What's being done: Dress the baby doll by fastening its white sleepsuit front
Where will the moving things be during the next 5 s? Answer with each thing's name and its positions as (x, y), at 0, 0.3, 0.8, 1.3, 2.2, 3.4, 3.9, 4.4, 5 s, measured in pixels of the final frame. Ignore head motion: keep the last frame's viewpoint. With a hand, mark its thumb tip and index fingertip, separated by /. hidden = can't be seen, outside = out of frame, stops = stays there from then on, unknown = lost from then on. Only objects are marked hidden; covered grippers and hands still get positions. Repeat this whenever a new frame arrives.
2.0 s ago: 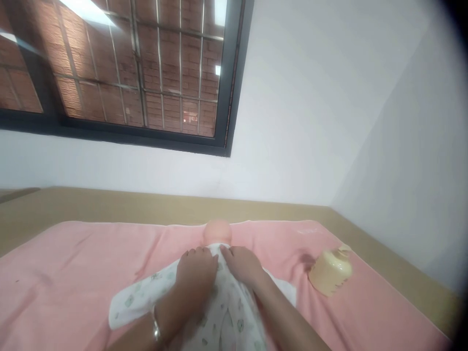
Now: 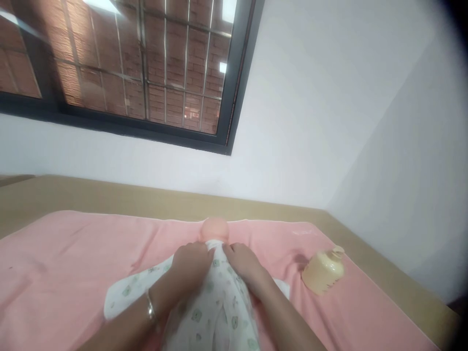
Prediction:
left hand: (214, 255)/(207, 263) (212, 245)/(207, 258) (211, 245)/(205, 257) (207, 260)/(202, 264) (212, 250)/(207, 258) (215, 244)/(211, 253) (204, 266)/(204, 268) (206, 258)/(203, 262) (210, 262)/(207, 266)
right hand: (226, 243)/(226, 259) (219, 251)/(222, 258) (222, 249)/(223, 258) (222, 257)/(223, 262) (223, 243)/(225, 254) (223, 242)/(226, 256) (221, 244)/(224, 258) (220, 248)/(223, 257) (225, 244)/(225, 258)

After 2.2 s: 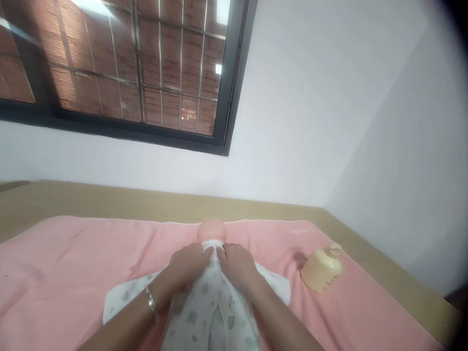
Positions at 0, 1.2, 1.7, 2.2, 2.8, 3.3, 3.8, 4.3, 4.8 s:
left hand: (211, 251)/(207, 260) (214, 246)/(210, 254) (203, 268)/(203, 271) (205, 260)/(202, 264) (210, 264)/(207, 267) (209, 259)/(205, 267) (206, 259)/(203, 264) (204, 259)/(203, 263) (209, 262)/(203, 266)

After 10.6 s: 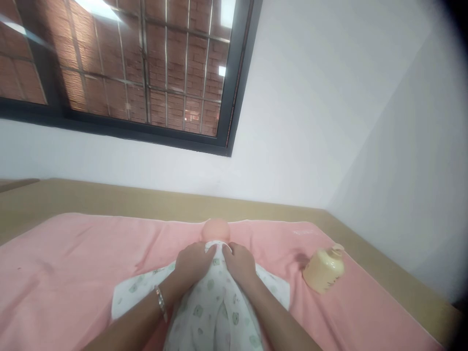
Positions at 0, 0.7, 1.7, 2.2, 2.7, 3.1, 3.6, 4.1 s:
left hand: (215, 245)/(209, 256) (214, 244)/(210, 256) (213, 246)/(208, 258) (260, 346)/(261, 347) unknown
right hand: (226, 245)/(228, 257) (227, 245)/(227, 257) (226, 246)/(227, 259) (226, 249)/(222, 232) (207, 275)/(201, 253) (208, 274)/(202, 253) (209, 275)/(202, 253) (207, 279)/(203, 249)

